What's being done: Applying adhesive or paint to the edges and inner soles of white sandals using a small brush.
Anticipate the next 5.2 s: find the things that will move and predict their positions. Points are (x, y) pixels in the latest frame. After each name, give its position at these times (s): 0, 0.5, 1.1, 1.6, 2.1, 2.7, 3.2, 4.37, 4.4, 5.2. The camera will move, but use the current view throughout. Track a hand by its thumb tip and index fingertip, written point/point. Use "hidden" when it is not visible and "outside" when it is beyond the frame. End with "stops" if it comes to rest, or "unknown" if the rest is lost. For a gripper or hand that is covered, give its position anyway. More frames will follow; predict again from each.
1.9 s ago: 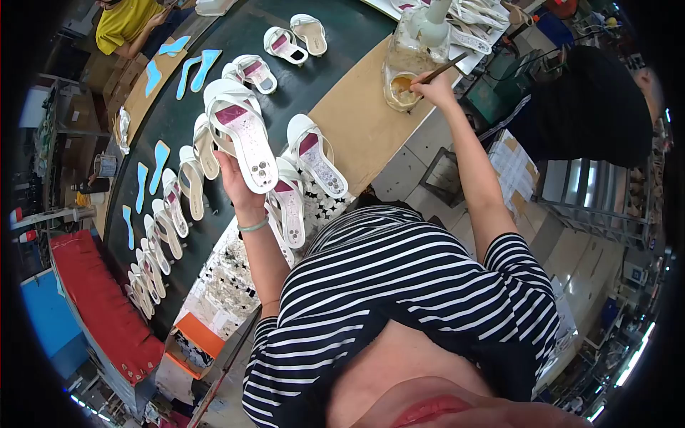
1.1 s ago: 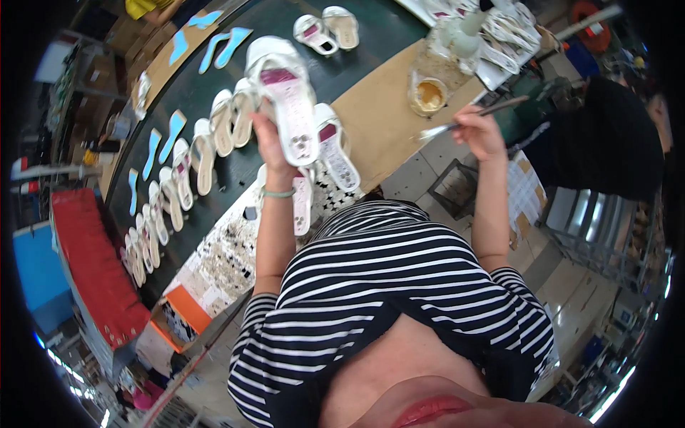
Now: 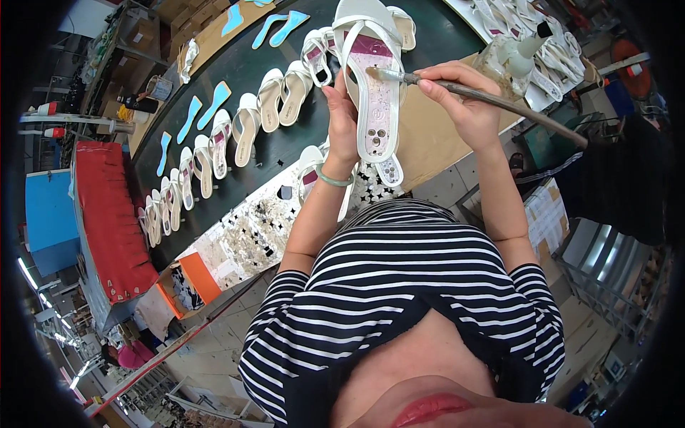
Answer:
long-handled glue brush: (476, 95) (463, 89) (447, 116) (414, 82) (378, 78) (389, 69) (414, 59) (465, 63) (466, 59) (476, 106)
white sandal with pale pink insole: (371, 80) (367, 87) (355, 85) (359, 92) (362, 124) (368, 126) (375, 123) (383, 141) (384, 140) (374, 93)
left hand: (323, 86)/(357, 58) (313, 84)/(350, 57) (303, 82)/(346, 60) (307, 80)/(358, 66) (320, 79)/(373, 76) (332, 78)/(383, 84) (338, 82)/(389, 89) (346, 92)/(402, 110) (346, 91)/(403, 110) (324, 93)/(366, 76)
right hand: (424, 83)/(425, 74) (426, 91)/(422, 86) (405, 127)/(404, 118) (389, 122)/(387, 113) (379, 122)/(364, 130) (392, 112)/(374, 117) (411, 99)/(393, 105) (442, 113)/(429, 113) (443, 112)/(429, 113) (405, 130)/(404, 124)

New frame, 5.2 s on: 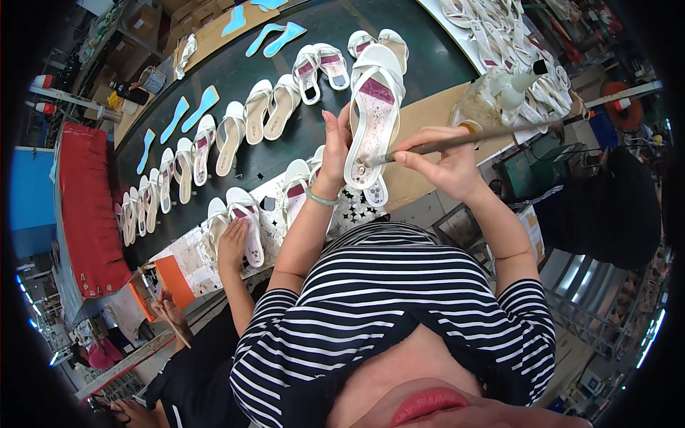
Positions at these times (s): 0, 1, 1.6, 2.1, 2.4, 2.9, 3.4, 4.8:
long-handled glue brush: (471, 138) (536, 193) (517, 154) (505, 144) (499, 140) (514, 149) (503, 132) (421, 141)
white sandal with pale pink insole: (374, 116) (442, 46) stops
white sandal with gray speckled insole: (376, 193) (376, 193) (376, 193) (379, 157) (386, 151) (353, 116) (353, 100) (344, 109)
left hand: (325, 110)/(365, 98) (432, 40)/(443, 53) (289, 152)/(284, 164) (364, 172)/(361, 172) (347, 155)/(367, 164) (285, 133)/(321, 127) (329, 130)/(332, 102) (341, 133)/(344, 95)
right hand: (402, 156)/(401, 150) (550, 194)/(544, 190) (521, 150)/(512, 143) (485, 138)/(486, 138) (478, 136)/(478, 136) (501, 138)/(497, 139) (508, 128)/(497, 120) (376, 111)/(373, 100)

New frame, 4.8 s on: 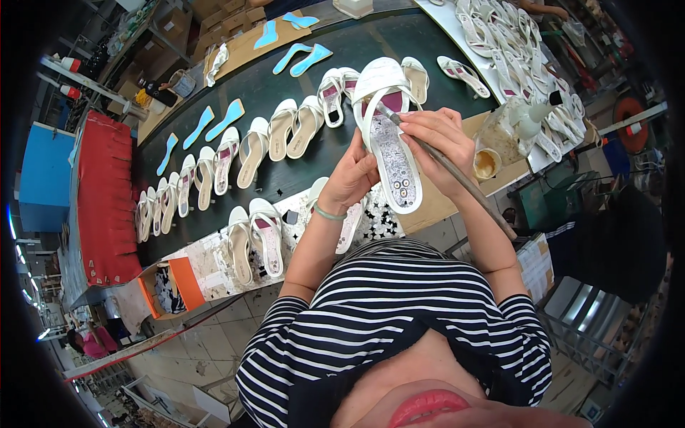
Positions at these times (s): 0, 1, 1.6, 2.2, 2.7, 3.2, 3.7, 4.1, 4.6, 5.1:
long-handled glue brush: (447, 167) (451, 170) (449, 162) (457, 155) (455, 141) (461, 129) (468, 106) (464, 88) (470, 123) (483, 159)
white sandal with gray speckled insole: (390, 134) (391, 132) (389, 130) (386, 127) (386, 127) (385, 129) (386, 135) (385, 137) (376, 133) (370, 125)
left hand: (374, 155)/(376, 119) (381, 154)/(373, 115) (383, 154)/(368, 113) (380, 156)/(365, 114) (379, 155)/(367, 113) (377, 157)/(369, 114) (374, 164)/(370, 118) (371, 169)/(367, 119) (364, 158)/(356, 113) (354, 139)/(357, 109)
right hand: (408, 137)/(407, 127) (418, 126)/(419, 119) (411, 117)/(416, 114) (412, 115)/(417, 112) (409, 117)/(413, 110) (409, 121)/(410, 112) (412, 116)/(411, 108) (410, 118)/(411, 112) (418, 142)/(421, 136) (430, 167)/(434, 164)

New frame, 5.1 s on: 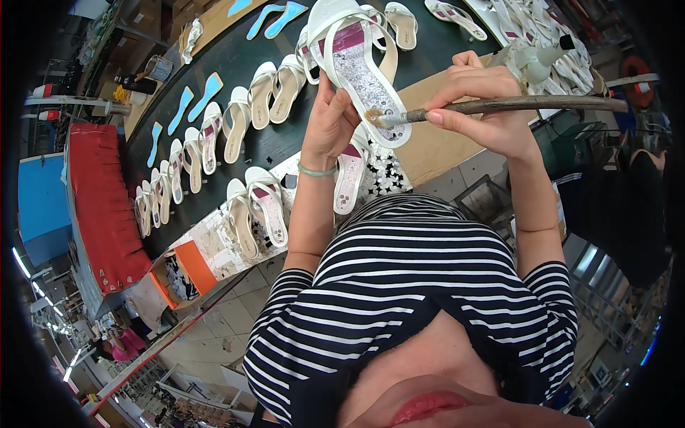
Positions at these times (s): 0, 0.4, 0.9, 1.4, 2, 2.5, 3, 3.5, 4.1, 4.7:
long-handled glue brush: (498, 105) (566, 70) (519, 108) (538, 125) (515, 124) (516, 129) (515, 138) (578, 128) (532, 121) (521, 138)
white sandal with gray speckled insole: (359, 73) (348, 78) (348, 83) (330, 80) (339, 64) (354, 55) (350, 62) (373, 61) (437, 55) (435, 64)
left hand: (341, 90)/(342, 56) (319, 90)/(338, 74) (316, 90)/(343, 82) (294, 87)/(321, 73) (302, 69)/(325, 60) (316, 56)/(341, 48) (312, 62)/(336, 52) (328, 60)/(354, 46) (368, 33)/(428, 38) (371, 36)/(432, 44)
right hand: (434, 115)/(439, 111) (526, 66)/(524, 65) (499, 109)/(500, 108) (518, 116)/(516, 116) (521, 126)/(519, 121) (525, 130)/(517, 126) (512, 129)/(510, 124) (575, 127)/(574, 113) (494, 105)/(490, 95) (485, 118)/(484, 111)

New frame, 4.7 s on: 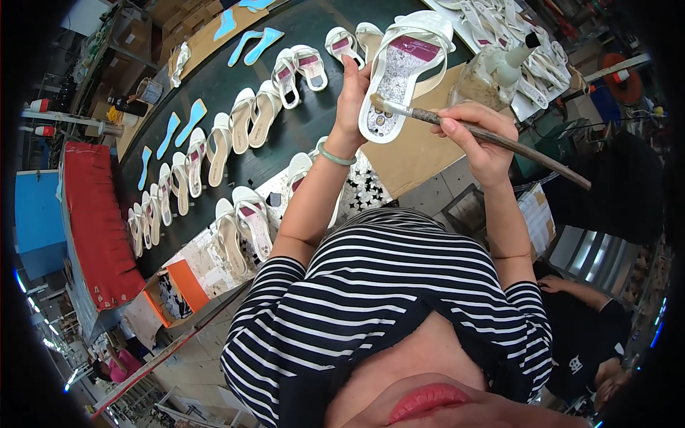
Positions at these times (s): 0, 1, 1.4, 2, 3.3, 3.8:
long-handled glue brush: (482, 134) (449, 85) (430, 81) (448, 75) (505, 72) (462, 133)
white sandal with gray speckled insole: (401, 77) (398, 111) (407, 120) (417, 122) (403, 113) (388, 82)
left hand: (341, 56)/(398, 59) (361, 62)/(418, 81) (369, 64)/(422, 86) (373, 69)/(425, 96) (368, 84)/(408, 94) (385, 110)/(381, 77)
right hand: (446, 120)/(444, 114) (433, 122)/(423, 118) (428, 112)/(411, 112) (448, 107)/(430, 104) (462, 91)/(458, 82) (426, 103)/(431, 95)

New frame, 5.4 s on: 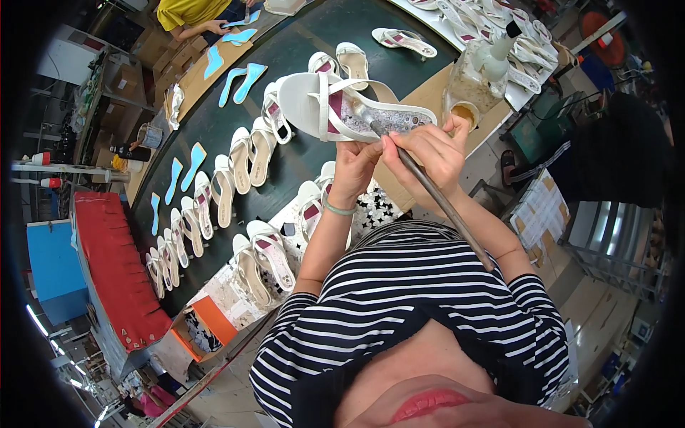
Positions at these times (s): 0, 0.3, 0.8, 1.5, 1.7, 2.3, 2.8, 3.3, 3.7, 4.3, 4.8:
long-handled glue brush: (426, 184) (450, 188) (492, 161) (497, 142) (549, 123) (542, 117) (517, 114) (496, 103) (455, 103) (489, 111) (507, 120)
white sandal with gray speckled insole: (355, 111) (357, 111) (359, 110) (370, 110) (402, 94) (385, 53) (378, 55) stops
white sandal with pale pink insole: (329, 177) (329, 177) (329, 177) (329, 177) (329, 177) (329, 177) (329, 177) (336, 192) (237, 210) (263, 175) (300, 144)
left hand: (378, 142)/(367, 113) (380, 147)/(367, 115) (359, 139)/(351, 111) (363, 125)/(365, 111) (372, 95)/(402, 96) (382, 58)/(377, 58) (323, 220)/(308, 210) (328, 197)/(322, 198) (226, 229)/(224, 216) (244, 196)/(260, 167) (259, 156)/(292, 129)
right hand: (390, 142)/(398, 140) (412, 147)/(422, 150) (456, 150)/(461, 144) (464, 134)/(462, 125) (528, 111)/(528, 107) (526, 115)/(521, 100) (494, 112)/(493, 113) (468, 96)/(460, 107) (430, 94)/(419, 109) (472, 103)/(471, 113) (502, 105)/(491, 115)

